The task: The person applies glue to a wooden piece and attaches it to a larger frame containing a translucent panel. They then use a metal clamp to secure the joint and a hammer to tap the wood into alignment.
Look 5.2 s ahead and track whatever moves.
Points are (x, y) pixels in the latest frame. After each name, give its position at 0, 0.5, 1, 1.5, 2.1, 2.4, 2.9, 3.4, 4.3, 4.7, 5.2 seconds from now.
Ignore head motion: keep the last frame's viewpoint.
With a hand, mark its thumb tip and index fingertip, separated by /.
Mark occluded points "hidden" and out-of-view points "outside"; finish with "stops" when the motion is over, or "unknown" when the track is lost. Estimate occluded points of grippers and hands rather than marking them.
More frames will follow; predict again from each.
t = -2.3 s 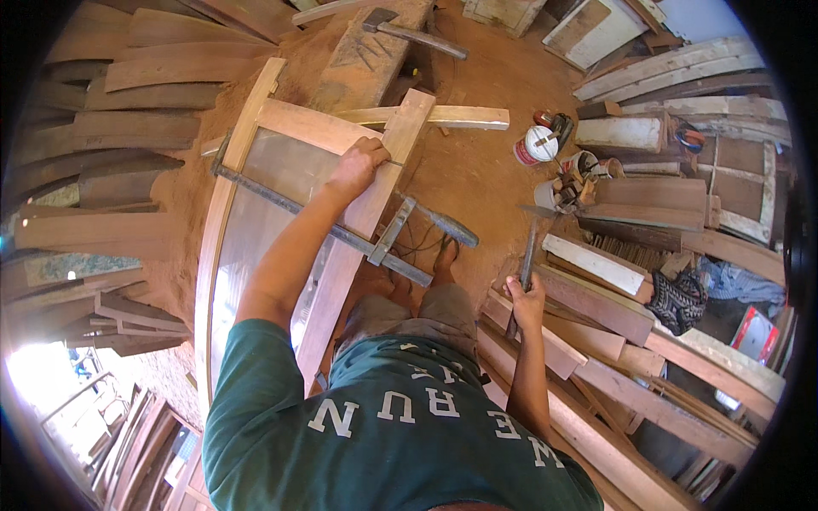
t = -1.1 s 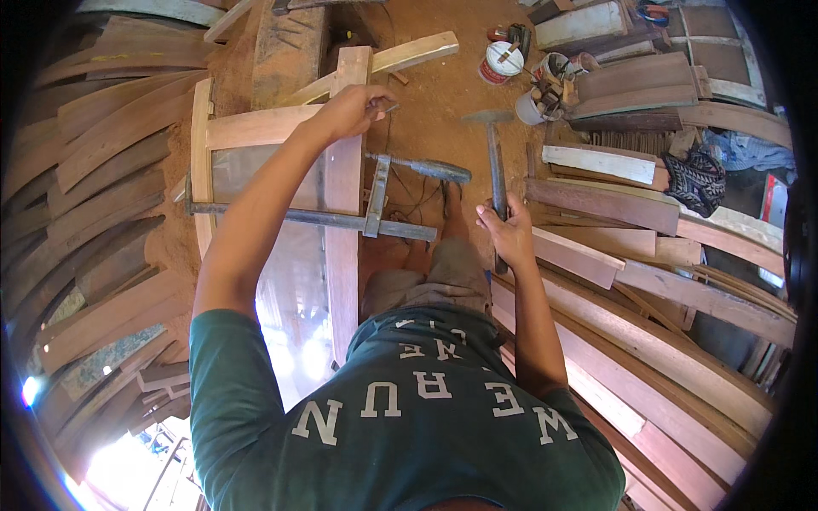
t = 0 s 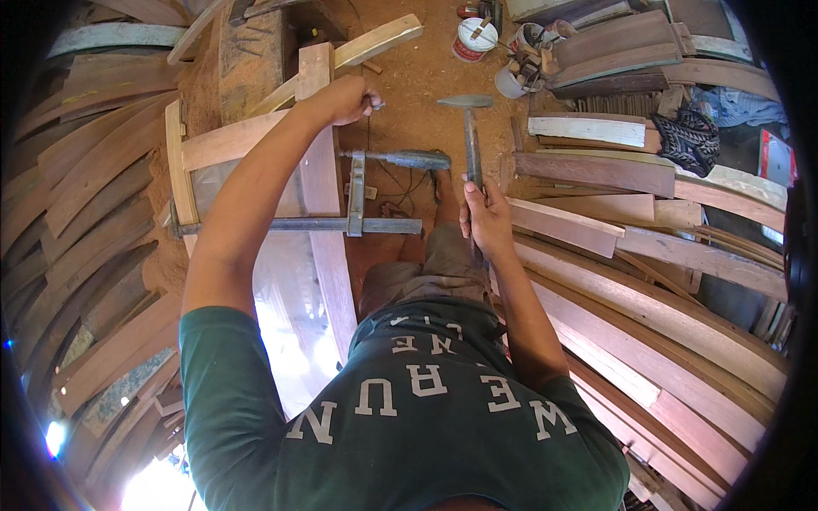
metal hammer with pointed head: (473, 160) (468, 161) (455, 164) (436, 162) (399, 183) (374, 186) (392, 174) (386, 176) (400, 160) (326, 81) (385, 122)
small metal nail: (377, 106) (380, 109) (379, 127) (374, 121) (369, 124) (349, 123) stops
left hand: (364, 109)/(373, 106) (365, 109)/(374, 107) (361, 123)/(371, 125) (359, 121)/(365, 120) (353, 123)/(357, 122) (311, 131)/(305, 110) (335, 188)/(301, 153) (338, 186)/(303, 152) (208, 241)/(198, 239) stops
right hand: (469, 183)/(462, 181) (464, 185)/(458, 186) (448, 185)/(446, 188) (431, 183)/(439, 174) (390, 191)/(406, 165) (370, 199)/(381, 170) (386, 175)/(403, 152) (375, 181)/(391, 159) (391, 175)/(399, 158) (332, 100)/(332, 76) (373, 132)/(379, 125)

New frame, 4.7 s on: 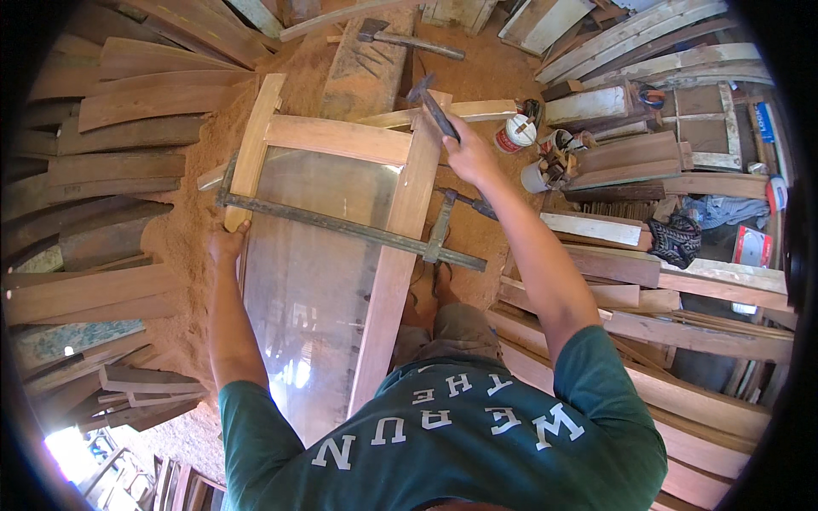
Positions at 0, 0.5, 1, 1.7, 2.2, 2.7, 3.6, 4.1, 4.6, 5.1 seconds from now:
metal hammer with pointed head: (444, 124) (483, 174) (454, 214) (498, 224) (473, 219) (445, 207) (443, 211) (488, 228) (476, 216) (438, 210)
right hand: (445, 141)/(447, 122) (475, 178)/(473, 175) (459, 214)/(455, 219) (463, 215)/(457, 222) (467, 219)/(462, 223) (451, 208)/(447, 217) (443, 218)/(443, 220) (461, 215)/(458, 222) (459, 216)/(457, 222) (434, 214)/(433, 219)

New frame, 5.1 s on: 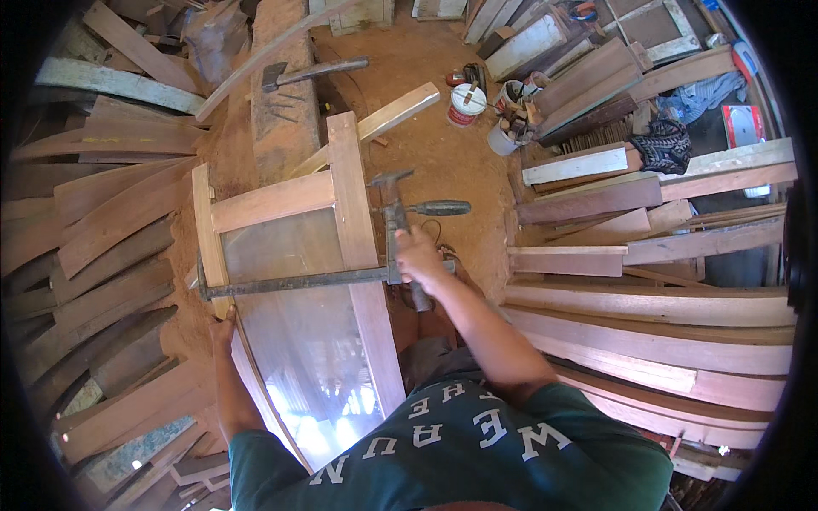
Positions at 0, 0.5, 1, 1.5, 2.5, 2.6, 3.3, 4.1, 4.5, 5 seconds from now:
metal hammer with pointed head: (401, 226) (406, 228) (445, 213) (398, 229) (440, 215) (389, 227) (392, 232) (373, 232) (417, 213) (398, 221)
right hand: (399, 232)/(401, 237) (418, 229)/(417, 234) (421, 223)/(421, 226) (398, 233)/(403, 240) (406, 224)/(403, 230) (398, 227)/(397, 230) (393, 239)/(396, 241) (372, 233)/(384, 225) (401, 221)/(402, 225) (395, 237)/(402, 239)

